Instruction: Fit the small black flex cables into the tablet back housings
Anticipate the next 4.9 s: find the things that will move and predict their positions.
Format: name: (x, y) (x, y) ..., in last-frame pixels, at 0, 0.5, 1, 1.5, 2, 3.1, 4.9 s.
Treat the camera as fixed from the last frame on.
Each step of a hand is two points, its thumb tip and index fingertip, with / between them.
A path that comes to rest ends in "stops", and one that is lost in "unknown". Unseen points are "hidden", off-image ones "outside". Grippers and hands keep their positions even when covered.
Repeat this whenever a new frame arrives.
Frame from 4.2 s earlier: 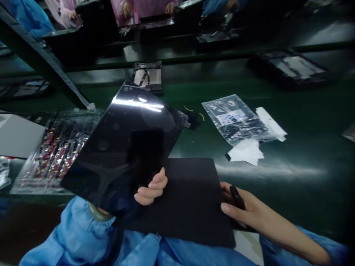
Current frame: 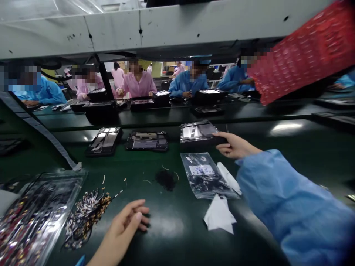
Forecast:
tablet housing with glossy black screen: (199, 132) (169, 196) outside outside stops
black foam pad: (200, 143) (179, 256) outside outside outside outside hidden
black tweezers: hidden (215, 233) (281, 232) (247, 212) (239, 206) (190, 223) hidden
left hand: (140, 210)/(144, 202) (148, 232)/(140, 206) (136, 228)/(138, 218) (213, 211)/(210, 198) (213, 213)/(209, 203) (180, 251)/(178, 250) (48, 235)/(44, 231)
right hand: (212, 132)/(218, 137) (197, 235)/(201, 246) (282, 220)/(253, 218) (226, 204)/(226, 198) (221, 199)/(222, 196) (181, 221)/(183, 222) unknown

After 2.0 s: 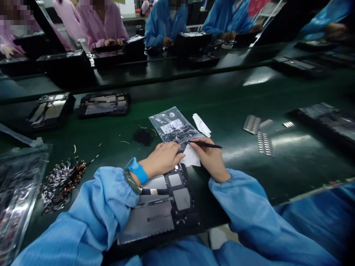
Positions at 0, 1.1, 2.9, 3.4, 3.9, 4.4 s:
black tweezers: (205, 145) (161, 166) hidden hidden (131, 196) (102, 224)
small black flex cable: hidden hidden hidden outside (32, 184) (105, 199)
left hand: (184, 155)/(182, 149) (153, 188)/(151, 188) (20, 213)/(14, 211) outside (19, 200)/(36, 196) (99, 205)/(109, 195)
right hand: (191, 143)/(192, 141) (152, 166)/(156, 167) unknown

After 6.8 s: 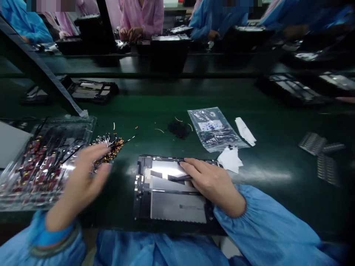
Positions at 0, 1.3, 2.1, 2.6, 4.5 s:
tablet housing with glossy black screen: (177, 189) (177, 189) (184, 191) hidden (148, 102)
black foam pad: hidden (190, 224) (190, 224) (181, 190) (147, 119)
black tweezers: (180, 178) hidden (245, 187) (239, 186) hidden
small black flex cable: (169, 159) (186, 164) (187, 164) hidden hidden
right hand: (192, 168)/(182, 164) (205, 174)/(194, 167) (233, 181)/(229, 173) (224, 185)/(210, 175) (174, 99)/(172, 103)

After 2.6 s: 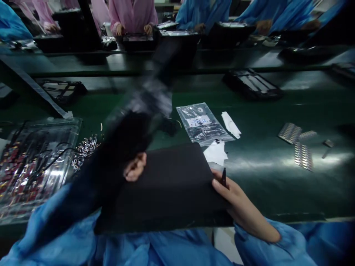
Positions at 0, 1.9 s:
black foam pad: (165, 188) (131, 118)
right hand: (210, 179)/(198, 170) (160, 97)/(159, 101)

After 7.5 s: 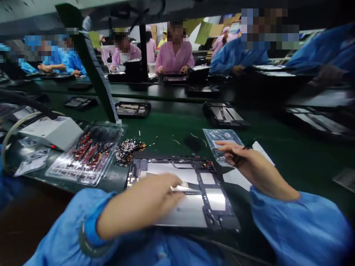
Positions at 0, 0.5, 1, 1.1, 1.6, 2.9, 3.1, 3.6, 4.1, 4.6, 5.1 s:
tablet housing with glossy black screen: (180, 192) (169, 167) (145, 156) (139, 154) (143, 149) (185, 198) (181, 195) (179, 191) (178, 192) (178, 192) (182, 186)
black tweezers: (236, 154) (254, 139) (233, 158) (233, 160) (230, 160) (258, 146) (220, 151) (206, 157) (200, 160) (208, 162) (284, 168)
left hand: (186, 197)/(185, 190) (158, 140)/(153, 147) unknown
right hand: (227, 147)/(219, 151) (257, 127)/(239, 136) (220, 152)/(211, 160) (215, 155)/(210, 161) (214, 155)/(209, 162) (228, 147)/(227, 145) (195, 152)/(197, 150) (185, 159)/(185, 158) (182, 161)/(183, 160) (187, 164)/(188, 164) (254, 161)/(257, 163)

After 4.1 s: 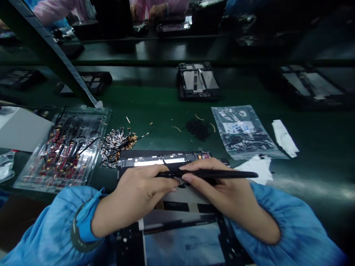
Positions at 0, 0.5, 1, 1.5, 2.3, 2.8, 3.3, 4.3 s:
tablet housing with glossy black screen: (180, 223) (180, 222) (186, 215) (192, 216) (193, 214) (192, 215) (184, 221) (178, 216)
black tweezers: (214, 174) (227, 182) (337, 175) (327, 182) outside outside (347, 215) (208, 166)
folded white wiping cloth: (285, 137) (285, 137) (285, 137) (285, 137) (285, 137) (296, 134) (259, 191) (185, 184)
left hand: (170, 183)/(181, 183) (170, 184)/(179, 182) (174, 185)/(176, 181) (175, 187)/(177, 180) (176, 188)/(176, 180) (176, 187)/(176, 180) (170, 183)/(178, 180) (163, 177)/(171, 186)
right hand: (185, 173)/(186, 172) (192, 180)/(194, 181) (287, 162)/(286, 161) (286, 169)/(284, 169) (322, 146)/(321, 150) (327, 139)/(332, 144) (258, 211)/(254, 207) (179, 175)/(176, 176)

